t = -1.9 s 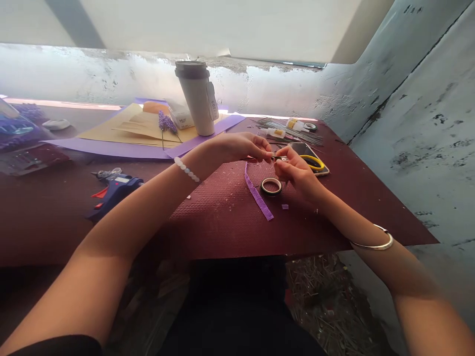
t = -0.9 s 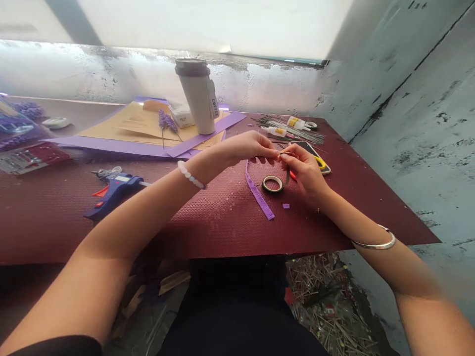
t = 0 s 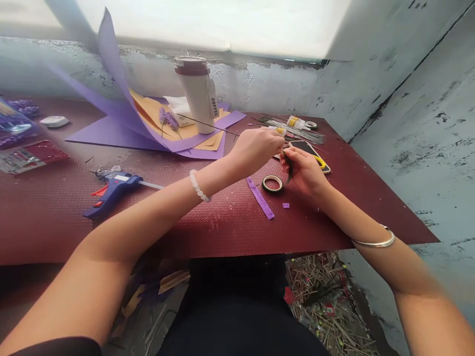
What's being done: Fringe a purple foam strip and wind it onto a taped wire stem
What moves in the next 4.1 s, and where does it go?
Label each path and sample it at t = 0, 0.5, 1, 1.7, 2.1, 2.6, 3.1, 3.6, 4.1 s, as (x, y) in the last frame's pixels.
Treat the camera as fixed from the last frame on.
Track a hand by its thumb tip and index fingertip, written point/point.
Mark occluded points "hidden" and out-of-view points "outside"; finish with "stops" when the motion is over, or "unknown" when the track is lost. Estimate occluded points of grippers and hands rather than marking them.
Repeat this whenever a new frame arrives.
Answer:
thin wire stem: (229, 132) (239, 150) (238, 153) hidden hidden hidden hidden hidden hidden
left hand: (279, 148)/(275, 155) (274, 154)/(269, 166) (273, 157)/(267, 168) (270, 153)/(268, 157) (271, 149)/(271, 155) (277, 161)/(275, 172) (278, 157)/(273, 167) (279, 161)/(273, 169) (280, 162)/(278, 171)
right hand: (281, 150)/(285, 156) (274, 156)/(277, 165) (273, 158)/(276, 166) (274, 159)/(272, 164) (280, 155)/(276, 162) (278, 155)/(279, 168) (285, 140)/(279, 165) (284, 143)/(281, 168) (278, 156)/(282, 169)

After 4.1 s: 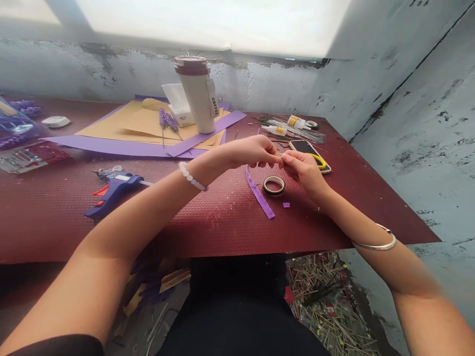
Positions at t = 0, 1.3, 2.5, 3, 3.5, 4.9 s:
thin wire stem: hidden (231, 152) (232, 151) (218, 145) (208, 137) (208, 134)
red and yellow handled scissors: (316, 160) (316, 160) (316, 160) (316, 160) (297, 166) (307, 160)
left hand: (280, 161)/(277, 171) (271, 157)/(272, 159) (274, 154)/(275, 157) (268, 147)/(269, 152) (262, 143)/(265, 148) (255, 143)/(258, 150)
right hand: (278, 155)/(282, 169) (278, 157)/(277, 165) (282, 159)/(277, 165) (303, 150)/(301, 151) (299, 175)/(303, 165) (305, 167)/(308, 164)

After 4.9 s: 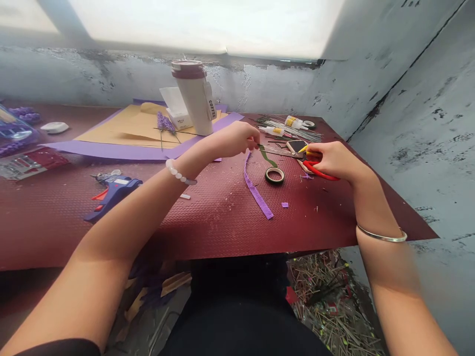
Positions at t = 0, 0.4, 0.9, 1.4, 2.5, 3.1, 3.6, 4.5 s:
thin wire stem: (206, 136) (204, 135) (201, 135) (200, 133) (192, 137) (196, 140) (197, 141) (212, 174)
green floral tape roll: (275, 176) (275, 176) (275, 176) (275, 176) (275, 176) (273, 175) (316, 140) (338, 159)
red and yellow handled scissors: (303, 160) (303, 160) (303, 163) (303, 164) (306, 154) (312, 154) stops
left hand: (252, 145)/(256, 151) (251, 147)/(254, 153) (252, 149)/(254, 156) (253, 152)/(252, 158) (245, 154)/(247, 161) (247, 163)/(248, 170) (249, 164)/(248, 172) (254, 172)/(258, 179)
right hand: (303, 166)/(305, 163) (304, 168)/(305, 165) (303, 170)/(308, 170) (302, 170)/(319, 168) (306, 157)/(311, 158) (274, 174)/(268, 167) (320, 140)/(315, 140) (267, 174)/(263, 176)

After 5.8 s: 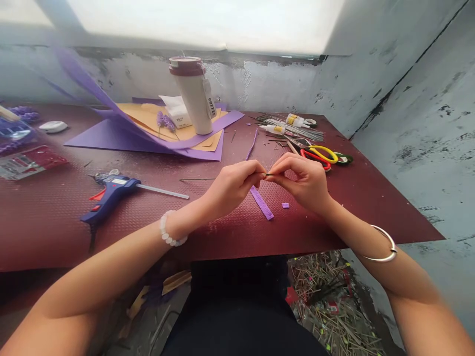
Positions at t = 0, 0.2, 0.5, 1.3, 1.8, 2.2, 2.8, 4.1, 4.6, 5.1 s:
thin wire stem: (221, 178) (222, 178) (216, 174) (212, 177) (211, 178) (216, 177) (216, 172) (215, 163) (198, 151) (217, 168)
left hand: (261, 173)/(261, 183) (261, 172)/(262, 180) (261, 172)/(262, 180) (263, 174)/(263, 178) (263, 175)/(263, 180) (263, 173)/(261, 180) (260, 174)/(257, 178) (262, 172)/(259, 177) (261, 174)/(263, 178) (262, 172)/(264, 171)

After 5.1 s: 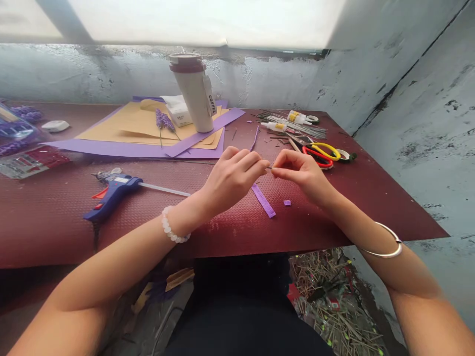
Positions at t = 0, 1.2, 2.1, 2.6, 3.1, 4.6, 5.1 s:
thin wire stem: (219, 165) (211, 148) (211, 171) (209, 184) (206, 197) (221, 234) (220, 236)
long purple foam strip: (256, 189) (256, 189) (256, 189) (253, 181) (273, 154) (277, 203) (277, 205)
left hand: (264, 169)/(266, 168) (259, 168)/(259, 176) (251, 171)/(254, 178) (246, 131)/(252, 137) (237, 149)/(241, 139) (256, 174)/(244, 180) (256, 175)/(246, 180)
right hand: (268, 172)/(279, 175) (268, 174)/(267, 180) (264, 174)/(269, 184) (252, 168)/(258, 176) (255, 153)/(256, 152) (298, 180)/(298, 179) (296, 182)/(299, 184)

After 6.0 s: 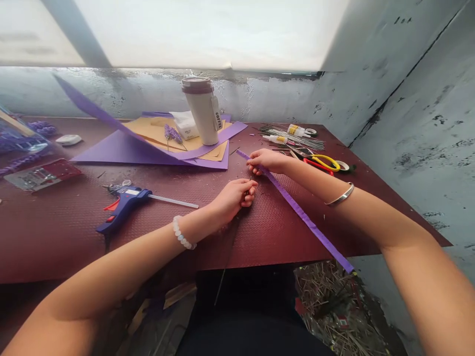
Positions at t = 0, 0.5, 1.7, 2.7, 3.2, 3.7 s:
thin wire stem: (232, 244) (234, 229) (237, 232) (235, 225) stops
long purple foam strip: (295, 206) (318, 211) (321, 215) stops
left hand: (255, 184)/(254, 187) (249, 170)/(254, 178) (257, 170)/(258, 175) (268, 175)/(267, 183) (271, 179)/(267, 194) (275, 180)/(263, 197)
right hand: (248, 165)/(249, 166) (258, 172)/(262, 178) (263, 175)/(266, 182) (262, 176)/(260, 173) (265, 182)/(264, 179) (266, 180)/(267, 180)

